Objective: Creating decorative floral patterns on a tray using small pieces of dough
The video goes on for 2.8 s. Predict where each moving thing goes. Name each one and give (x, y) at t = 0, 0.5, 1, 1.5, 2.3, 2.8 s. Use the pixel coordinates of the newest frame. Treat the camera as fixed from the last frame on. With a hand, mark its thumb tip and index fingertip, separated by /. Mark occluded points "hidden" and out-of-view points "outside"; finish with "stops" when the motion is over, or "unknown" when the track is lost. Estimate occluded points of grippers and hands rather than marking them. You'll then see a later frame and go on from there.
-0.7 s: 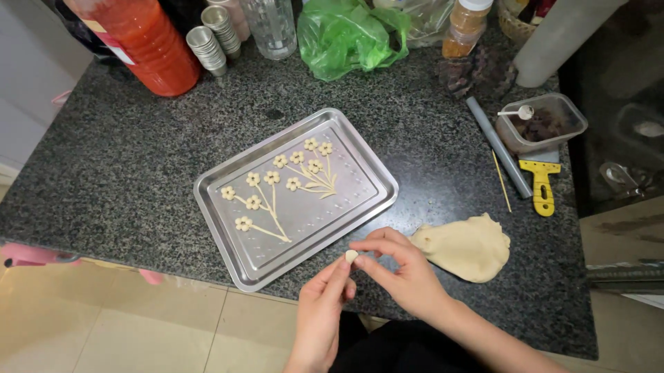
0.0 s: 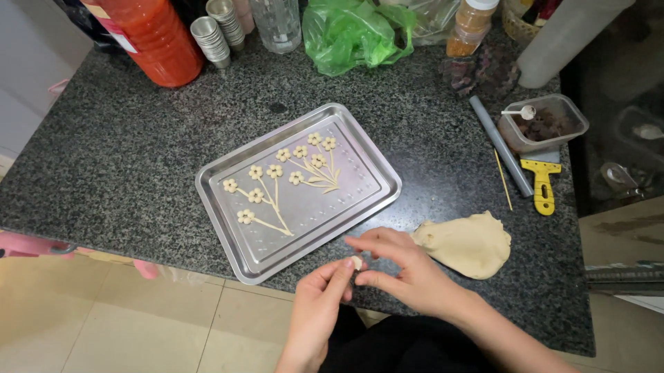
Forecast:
small piece of pale dough: (357, 263) (354, 273) (352, 268) (350, 265) (347, 272) (345, 270)
left hand: (351, 260)/(366, 264) (350, 273)/(360, 275) (350, 271)/(355, 269) (342, 264)/(360, 269) (337, 262)/(354, 278) (334, 262)/(351, 271)
right hand: (358, 280)/(346, 242) (357, 278)/(351, 267) (355, 272)/(352, 268) (357, 261)/(352, 258) (357, 267)/(351, 266) (353, 271)/(345, 262)

